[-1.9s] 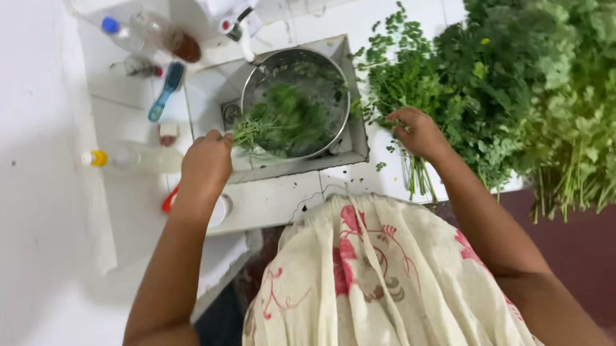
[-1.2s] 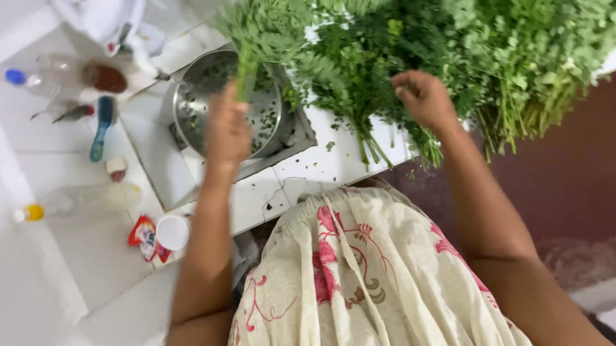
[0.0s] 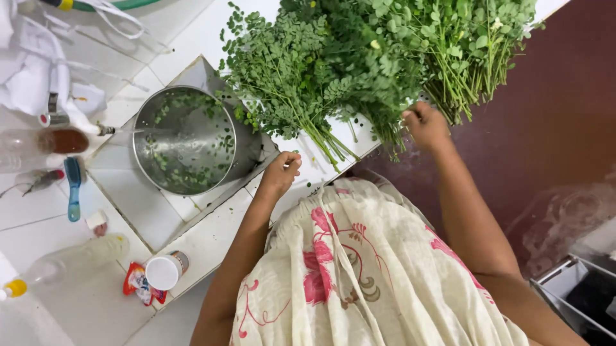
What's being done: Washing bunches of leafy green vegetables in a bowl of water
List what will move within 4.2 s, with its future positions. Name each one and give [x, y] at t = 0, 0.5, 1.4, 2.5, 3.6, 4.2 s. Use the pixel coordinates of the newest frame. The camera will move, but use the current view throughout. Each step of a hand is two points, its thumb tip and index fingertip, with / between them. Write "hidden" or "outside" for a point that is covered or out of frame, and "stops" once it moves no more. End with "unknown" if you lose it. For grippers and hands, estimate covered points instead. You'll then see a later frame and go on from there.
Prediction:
bunch of long-stemmed leafy greens: hidden [396, 33] [329, 88] [320, 83] [264, 74] [240, 83]
bunch of long-stemmed leafy greens: hidden [425, 26] [345, 83] [336, 73] [297, 27] [280, 75]
left hand: [299, 162]/[300, 158] [309, 140]/[316, 138] [333, 138]/[332, 138] [336, 143]/[337, 139] [237, 153]/[222, 140] [227, 156]/[226, 150]
right hand: [405, 114]/[405, 115] [459, 80]/[463, 94] [345, 135]/[350, 140] [336, 141]/[341, 138] [223, 145]/[253, 144] [228, 148]/[240, 152]

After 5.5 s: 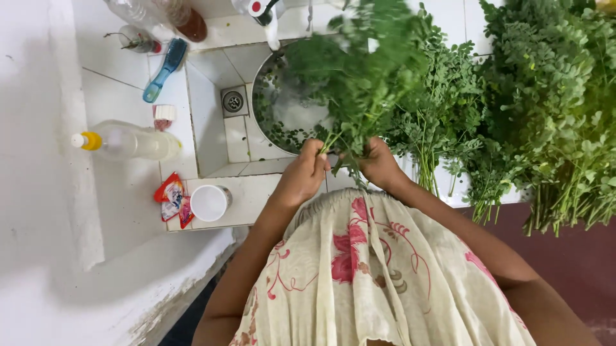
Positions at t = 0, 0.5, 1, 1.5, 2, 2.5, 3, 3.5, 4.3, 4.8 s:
bunch of long-stemmed leafy greens: [346, 82] [368, 84] [370, 83] [362, 84] [289, 104] [294, 91] [288, 112] [283, 94] [282, 105] [279, 108]
bunch of long-stemmed leafy greens: [385, 72] [431, 73] [429, 73] [411, 79] [439, 81] [328, 104] [330, 105] [320, 102] [313, 108] [308, 106]
left hand: [322, 156]/[325, 154] [314, 147]/[319, 142] [325, 144]/[327, 141] [317, 143]/[315, 132] [247, 145]/[253, 140] [284, 131]/[284, 134] [291, 146]/[292, 149] [276, 137]/[276, 141] [265, 142]/[278, 128] [266, 151]/[275, 134]
right hand: [342, 159]/[341, 151] [346, 164]/[343, 153] [340, 159]/[342, 148] [349, 161]/[349, 148] [367, 161]/[365, 153] [355, 161]/[351, 158] [336, 144]/[339, 144] [317, 118]/[318, 126] [287, 23]/[290, 3] [276, 11]/outside

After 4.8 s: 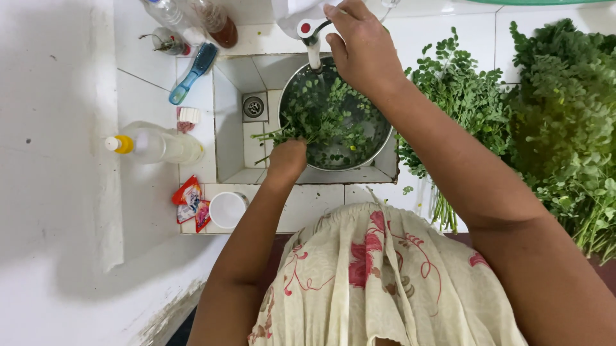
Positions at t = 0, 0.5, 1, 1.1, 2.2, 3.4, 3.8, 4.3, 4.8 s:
bunch of long-stemmed leafy greens: [308, 120] [304, 122] [310, 115] [311, 117] [311, 117] [304, 118] [290, 146] [323, 112] [327, 119]
bunch of long-stemmed leafy greens: [337, 120] [351, 109] [366, 97] [371, 97] [536, 139] [448, 133] [516, 202] [398, 138] [391, 104]
left hand: [292, 161]/[301, 145] [304, 157]/[310, 144] [331, 147]/[330, 147] [329, 130]/[332, 115] [377, 168]/[377, 150] [244, 179]/[251, 175] [242, 199]/[242, 188] [304, 140]/[303, 142] [312, 145]/[310, 148]
right hand: [331, 34]/[327, 6] [316, 68]/[305, 43] [422, 145]/[413, 133] [445, 154]/[439, 144] [395, 158]/[380, 156] [493, 148]/[490, 155] [490, 171]/[473, 176] [387, 144]/[385, 146] [382, 138]/[384, 145]

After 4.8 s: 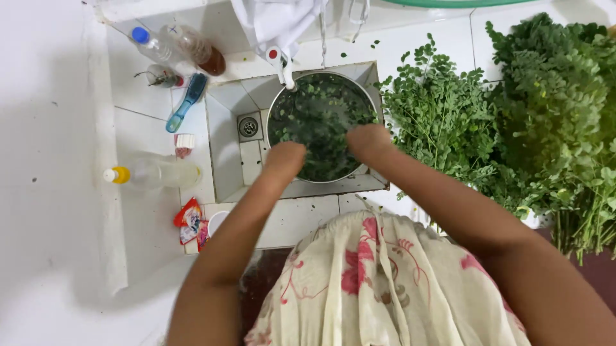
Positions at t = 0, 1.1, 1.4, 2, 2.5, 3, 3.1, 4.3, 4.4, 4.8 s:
bunch of long-stemmed leafy greens: [308, 135] [320, 140] [406, 98] [411, 113] [390, 104] [419, 112] [434, 118] [431, 129] stops
bunch of long-stemmed leafy greens: [337, 120] [529, 178] [563, 189] [568, 201] [558, 215] [558, 215] [558, 215] hidden hidden hidden
thick bunch of leafy greens: [521, 170] [521, 170] [521, 170] [521, 170] [521, 170] [521, 170] [521, 170] [521, 166] [517, 164] [555, 158]
left hand: [296, 161]/[295, 164] [252, 228]/[254, 213] [357, 177]/[361, 171] [386, 178]/[388, 170] [369, 177]/[369, 169] [404, 185]/[400, 178] [417, 183]/[411, 174] [395, 219]/[395, 213] [392, 219]/[392, 214] [380, 216]/[381, 211]
right hand: [364, 148]/[367, 154] [586, 170]/[576, 163] [502, 185]/[502, 175] [464, 205]/[472, 198] [458, 218]/[470, 207] [474, 207]/[476, 199] [483, 211]/[484, 204] [486, 221]/[515, 217] [488, 220]/[508, 220] [560, 227]/[561, 227]

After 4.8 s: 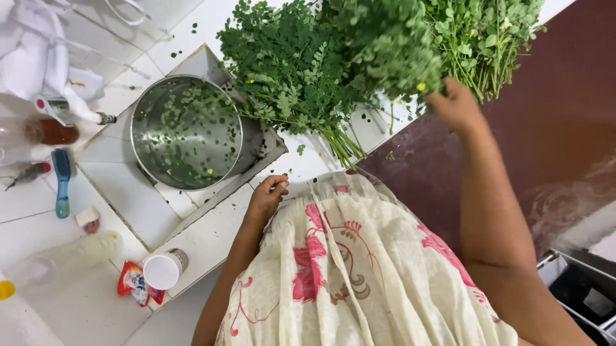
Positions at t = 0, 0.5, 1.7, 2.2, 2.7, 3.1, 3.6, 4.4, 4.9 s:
thick bunch of leafy greens: [390, 43] [418, 35] [174, 122] [191, 137] [171, 141] stops
pale green leafy sprig: hidden hidden hidden [393, 75] outside [144, 107] [169, 133] [139, 120] [149, 117]
left hand: [285, 183]/[287, 178] [279, 173]/[285, 170] [206, 172]/[201, 176] [219, 183]/[211, 188] [194, 144]/[198, 141] [179, 150]/[189, 141] [192, 165]/[196, 162] [152, 150]/[158, 144] [165, 157]/[172, 150]
right hand: [425, 103]/[429, 101] [451, 72]/[455, 68] [375, 117]/[389, 101] [392, 111]/[392, 112] [381, 30]/[374, 22] [215, 141]/[215, 133] [227, 140]/[231, 142] [188, 112]/[189, 115] [172, 140]/[161, 135]

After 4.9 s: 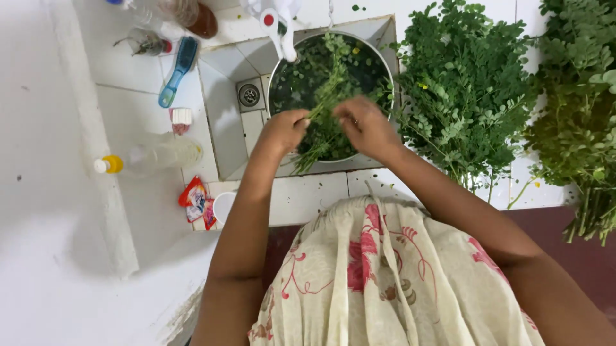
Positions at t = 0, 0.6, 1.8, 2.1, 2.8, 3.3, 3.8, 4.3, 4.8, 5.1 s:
thick bunch of leafy greens: [327, 130] [327, 130] [327, 130] [327, 130] [327, 130] [338, 126] [330, 123] [322, 117] [319, 114] [316, 110]
pale green leafy sprig: [329, 82] [306, 88] [351, 107] [402, 121] [476, 131] [485, 124] stops
green leafy sprig: hidden [354, 92] [372, 98] [430, 115] [452, 129] stops
left hand: [306, 119]/[311, 113] [306, 123]/[305, 124] [299, 152]/[301, 146] [355, 167]/[355, 160] [467, 180]/[465, 177] [305, 138]/[301, 139] [278, 129]/[283, 134] [290, 133]/[288, 138] [285, 127]/[290, 133] [288, 132]/[282, 139]
right hand: [341, 119]/[334, 109] [344, 112]/[348, 111] [412, 164]/[410, 157] [437, 183]/[437, 178] [508, 192]/[513, 184] [441, 178]/[444, 169] [428, 182]/[424, 172] [366, 168]/[362, 159] [326, 161]/[299, 153] [331, 166]/[303, 155]

